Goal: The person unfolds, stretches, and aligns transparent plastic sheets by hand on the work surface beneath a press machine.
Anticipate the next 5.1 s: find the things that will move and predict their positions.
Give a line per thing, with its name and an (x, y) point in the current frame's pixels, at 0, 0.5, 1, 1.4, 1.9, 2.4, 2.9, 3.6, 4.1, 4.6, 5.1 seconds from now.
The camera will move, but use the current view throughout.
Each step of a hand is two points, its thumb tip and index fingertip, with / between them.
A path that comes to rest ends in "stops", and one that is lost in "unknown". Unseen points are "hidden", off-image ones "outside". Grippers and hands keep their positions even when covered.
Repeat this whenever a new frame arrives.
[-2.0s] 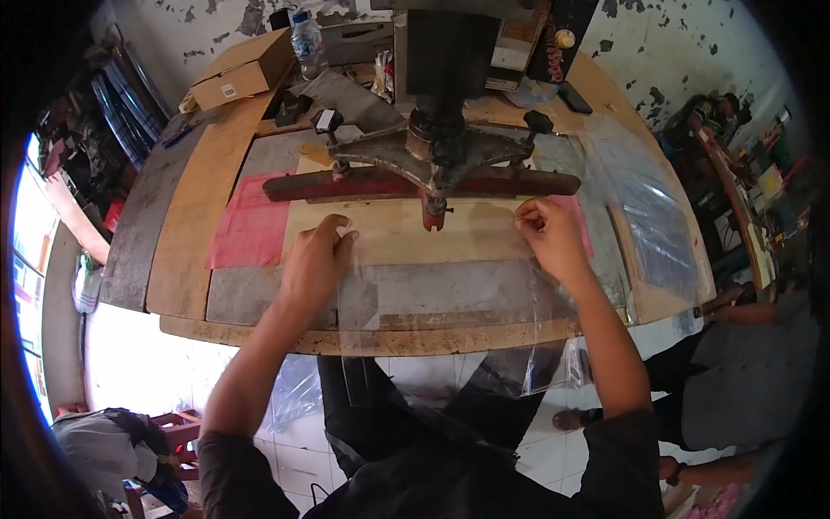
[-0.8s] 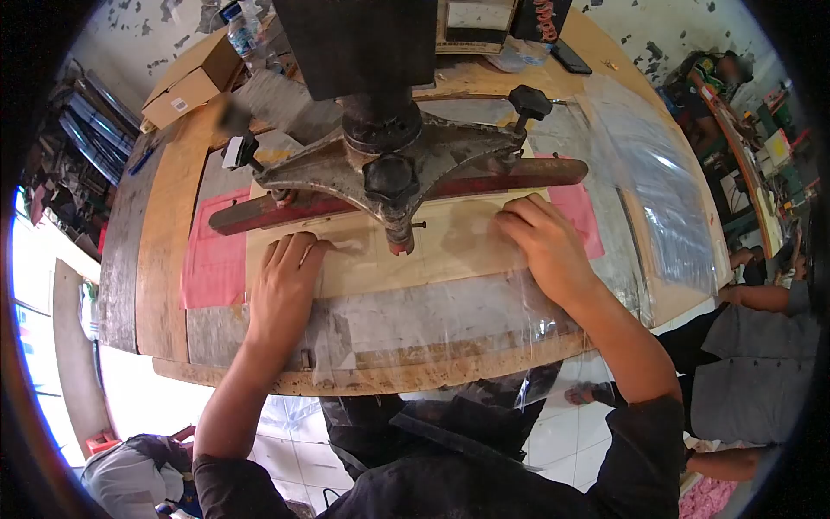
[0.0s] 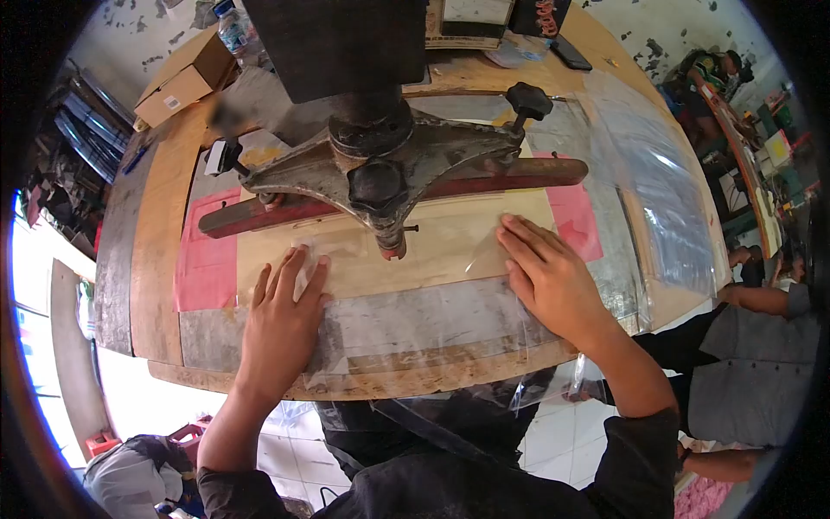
transparent plastic sheet: (425, 324) (428, 319) (419, 313) (412, 321) (406, 321) (406, 318) (419, 315) (427, 316) (424, 312) (426, 313) (426, 350)
left hand: (322, 302)/(322, 264) (314, 288)/(319, 251) (316, 287)/(315, 252) (314, 287)/(311, 254) (317, 287)/(312, 254) (316, 284)/(314, 249) (309, 282)/(315, 246) (308, 283)/(318, 247) (311, 283)/(311, 249) (312, 283)/(310, 248) (307, 337)/(304, 301)
right hand: (512, 265)/(507, 234) (506, 249)/(501, 218) (507, 248)/(503, 216) (505, 248)/(499, 213) (509, 246)/(501, 212) (512, 245)/(504, 211) (510, 245)/(504, 211) (509, 248)/(507, 216) (509, 248)/(510, 217) (509, 248)/(509, 217) (537, 292)/(533, 253)

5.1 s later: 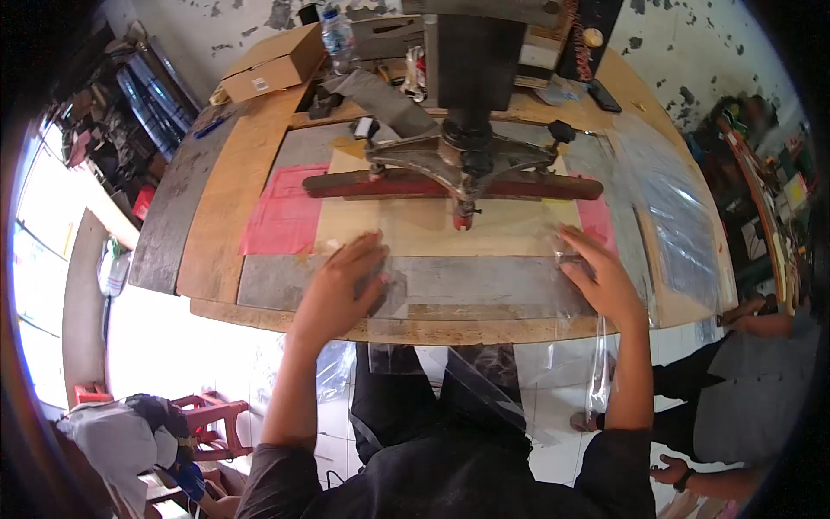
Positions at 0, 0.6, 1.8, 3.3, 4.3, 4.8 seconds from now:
transparent plastic sheet: (477, 301) (476, 307) (478, 307) (485, 315) (481, 295) (463, 312)
left hand: (381, 280)/(384, 250) (382, 298)/(375, 266) (380, 298)/(373, 272) (374, 297)/(371, 272) (381, 228)/(372, 218) (355, 248)/(358, 225)
right hand: (566, 265)/(563, 238) (592, 277)/(588, 256) (593, 278)/(590, 257) (585, 280)/(589, 253) (557, 229)/(554, 226) (570, 286)/(571, 272)

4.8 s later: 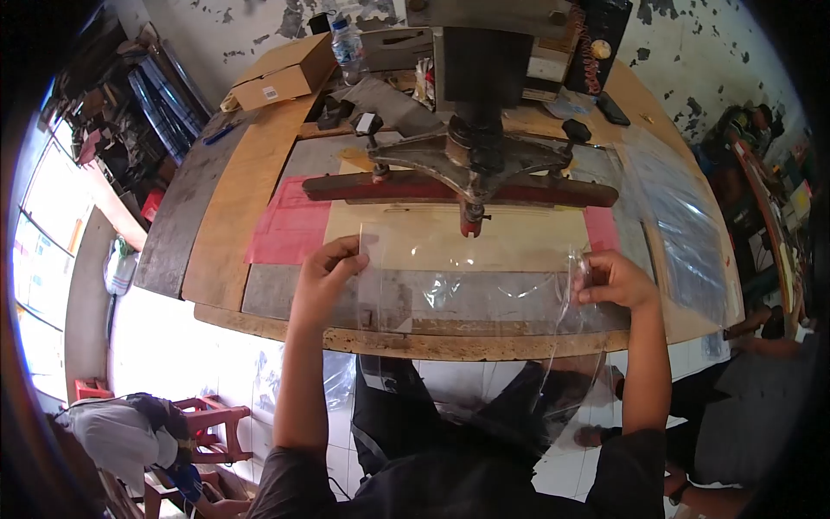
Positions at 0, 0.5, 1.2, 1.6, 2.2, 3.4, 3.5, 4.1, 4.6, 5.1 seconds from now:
transparent plastic sheet: (469, 324) (465, 328) (469, 331) (467, 331) (475, 317) (491, 291) (490, 290) (475, 297) stops
left hand: (360, 257)/(365, 235) (374, 258)/(369, 238) (369, 256)/(375, 252) (367, 254)/(375, 256) (373, 253)/(367, 234) (385, 230)/(387, 219) stops
right hand: (579, 299)/(579, 285) (591, 304)/(594, 288) (589, 298)/(594, 285) (589, 300)/(593, 286) (569, 273)/(562, 224) (568, 239)/(556, 219) stops

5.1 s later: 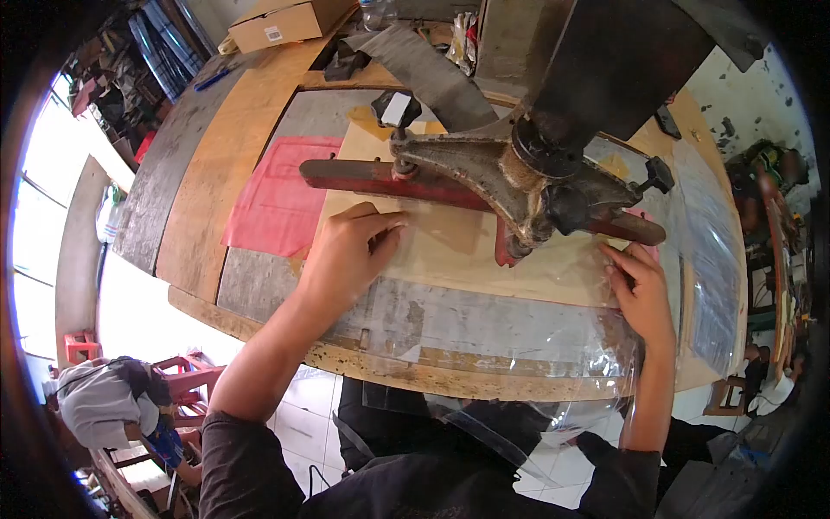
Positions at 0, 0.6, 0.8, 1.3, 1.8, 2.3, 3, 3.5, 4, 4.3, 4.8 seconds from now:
transparent plastic sheet: (499, 331) (501, 337) (499, 336) (500, 336) (497, 368) (496, 369) (495, 368) (491, 371) (491, 370) (492, 372) (488, 350)
left hand: (396, 236)/(404, 216) (395, 237)/(399, 220) (394, 235)/(399, 220) (395, 235)/(398, 220) (355, 329)/(350, 310) (349, 323)/(346, 305) (347, 320)/(343, 305) (345, 323)/(343, 309) (343, 326)/(342, 314) (346, 327)/(344, 315) (352, 309)/(344, 288)
right hand: (612, 272)/(605, 247) (610, 277)/(605, 254) (610, 277)/(604, 254) (615, 276)/(606, 253) (647, 348)/(645, 326) (653, 349)/(651, 330) (651, 349)/(650, 328) (641, 350)/(643, 330) (641, 350)/(641, 325) (640, 329)/(636, 295) (609, 283)/(606, 260)

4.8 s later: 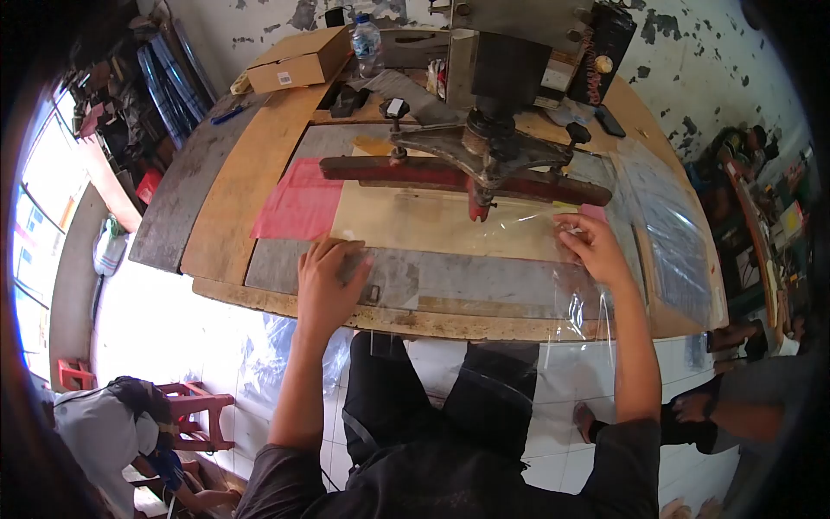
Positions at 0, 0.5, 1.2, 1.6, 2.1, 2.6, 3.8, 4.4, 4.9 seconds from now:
transparent plastic sheet: (473, 292) (486, 311) (463, 302) (464, 302) (459, 303) (436, 315) (367, 369) (362, 359) (383, 351)
left hand: (366, 262)/(359, 248) (395, 255)/(386, 225) (374, 244)/(380, 241) (374, 242)/(378, 234) (368, 245)/(364, 230) (460, 365)/(442, 329) (319, 372)/(322, 361) (258, 330)/(263, 316) (319, 327)/(297, 316)
right hand: (563, 235)/(557, 220) (587, 286)/(585, 267) (576, 286)/(577, 267) (576, 286)/(577, 268) (568, 290)/(571, 270) (523, 344)/(528, 317) (485, 414)/(450, 360) (491, 402)/(491, 400) (481, 410)/(483, 408)

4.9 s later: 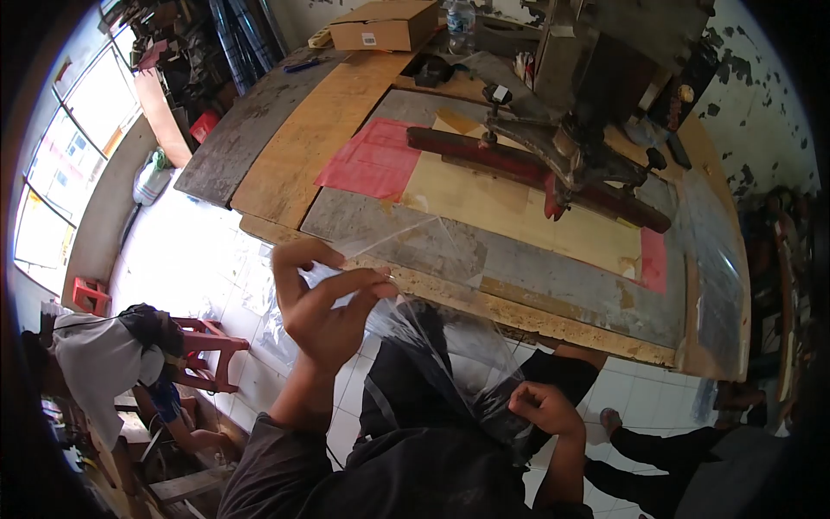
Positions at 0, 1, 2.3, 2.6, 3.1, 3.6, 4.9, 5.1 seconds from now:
transparent plastic sheet: (438, 324) (527, 366) (519, 308) (519, 305) stops
left hand: (389, 284)/(371, 268) (493, 358)/(501, 337) (458, 238)/(459, 214) (458, 236)/(460, 212) (454, 232)/(452, 234) (451, 227)/(453, 232) (419, 212)/(430, 223) (412, 211)/(423, 220)
right hand: (510, 405)/(511, 404) (506, 365)/(510, 325) (618, 267)/(614, 268) (620, 266)/(616, 267) (622, 266)/(620, 257) (617, 273)/(622, 258) (615, 293)/(616, 269) (613, 295)/(609, 272)

